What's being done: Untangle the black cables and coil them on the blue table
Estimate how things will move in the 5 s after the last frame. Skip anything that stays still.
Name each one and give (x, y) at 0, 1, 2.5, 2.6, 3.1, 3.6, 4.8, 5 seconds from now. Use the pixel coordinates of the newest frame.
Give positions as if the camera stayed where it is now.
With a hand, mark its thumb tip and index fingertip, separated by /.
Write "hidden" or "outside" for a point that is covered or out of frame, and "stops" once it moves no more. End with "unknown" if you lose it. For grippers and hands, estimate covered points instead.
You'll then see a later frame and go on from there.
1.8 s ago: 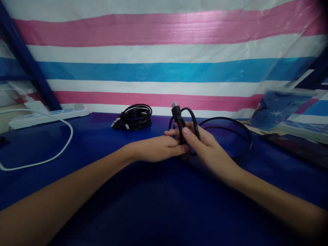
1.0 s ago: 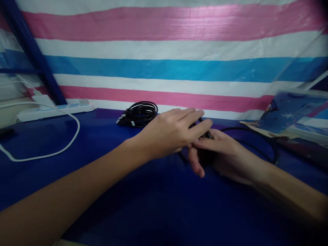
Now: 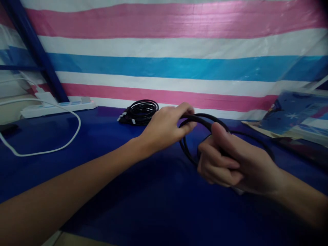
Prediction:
black HDMI cable: (201, 137) (197, 147) (212, 129) (217, 125) (215, 122) (216, 124) (191, 148) (188, 154)
left hand: (194, 123)/(193, 119) (196, 127)/(203, 126) (163, 120)/(191, 117) (169, 131)/(188, 128) (191, 140)/(194, 137) (180, 133)/(195, 123) (196, 122)/(211, 92) (204, 130)/(235, 111)
right hand: (207, 124)/(227, 167) (183, 169)/(213, 206) (217, 118)/(242, 148) (227, 112)/(253, 145) (201, 140)/(197, 124) (192, 129)/(197, 139) (196, 157)/(231, 174) (196, 144)/(228, 165)

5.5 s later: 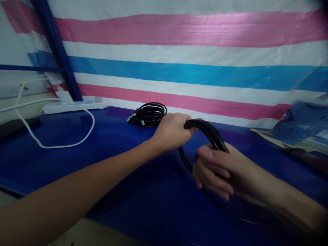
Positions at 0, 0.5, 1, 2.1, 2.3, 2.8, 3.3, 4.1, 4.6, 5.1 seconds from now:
black HDMI cable: (204, 143) (212, 144) (216, 149) (208, 136) (211, 137) (211, 141) (219, 130) (201, 141) stops
left hand: (200, 126)/(190, 137) (206, 121)/(209, 121) (214, 127)/(217, 126) unknown
right hand: (197, 151)/(224, 176) (217, 141)/(243, 165) (209, 153)/(247, 185) (187, 164)/(186, 159) (213, 138)/(215, 151) (207, 137)/(225, 144) (227, 114)/(248, 132) (201, 139)/(203, 139) (203, 131)/(198, 146) (201, 129)/(209, 138)

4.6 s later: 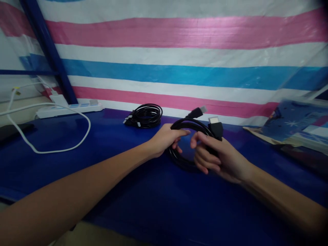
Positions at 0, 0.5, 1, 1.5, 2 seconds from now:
black HDMI cable: (192, 142) (192, 140) (168, 114) (145, 110) (143, 115)
left hand: (191, 130)/(182, 137) (196, 128)/(190, 131) (154, 113)/(166, 110) (137, 104)/(146, 103) (144, 109)/(149, 109)
right hand: (194, 131)/(190, 145) (193, 130)/(201, 137) (164, 125)/(159, 118) (142, 116)/(140, 113) (142, 119)/(138, 116)

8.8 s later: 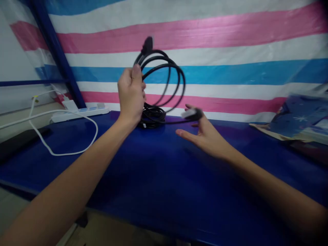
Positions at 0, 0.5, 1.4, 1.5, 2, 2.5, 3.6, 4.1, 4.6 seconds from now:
black HDMI cable: hidden (203, 139) (204, 124) (203, 121) (209, 131) (200, 127) (205, 128) (210, 131) (199, 127)
right hand: (180, 126)/(185, 106) (213, 114)/(208, 118) (198, 135)/(191, 117) (192, 139)/(185, 121) (219, 103)/(209, 110) (195, 129)/(201, 115) (212, 112)/(214, 102) (212, 125)/(205, 112) (205, 112)/(219, 125)

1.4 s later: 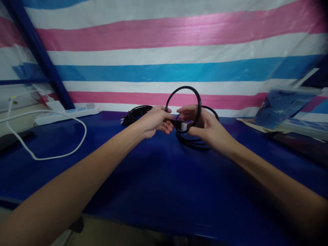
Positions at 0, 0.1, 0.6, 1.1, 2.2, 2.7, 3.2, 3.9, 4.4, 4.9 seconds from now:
black HDMI cable: (191, 120) (190, 117) (195, 126) (188, 124) (193, 124) (197, 126) (185, 123) (197, 128) (197, 126) (195, 129)
left hand: (175, 116)/(175, 114) (175, 118)/(179, 119) (189, 117)/(183, 120) (185, 117)/(184, 103) (175, 102)/(179, 112) (211, 128)/(201, 140) (187, 103)/(175, 120) (193, 109)/(201, 120) (196, 131)/(197, 129) (184, 108)/(178, 103)
right hand: (185, 131)/(178, 114) (180, 135)/(172, 117) (204, 98)/(195, 106) (183, 125)/(189, 112) (199, 108)/(201, 98) (200, 120)/(193, 108) (190, 108)/(203, 120) (195, 118)/(200, 115) (203, 117)/(196, 114) unknown

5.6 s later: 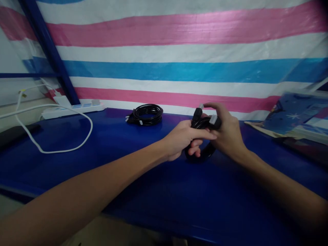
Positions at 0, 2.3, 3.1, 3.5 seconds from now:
black HDMI cable: (201, 134) (202, 121) (207, 120) (192, 124)
left hand: (222, 136)/(207, 136) (217, 125)/(230, 137) (223, 129)/(227, 141) (186, 122)/(189, 120)
right hand: (205, 127)/(200, 107) (200, 120)/(206, 124) (195, 115)/(204, 126) (191, 122)/(216, 137)

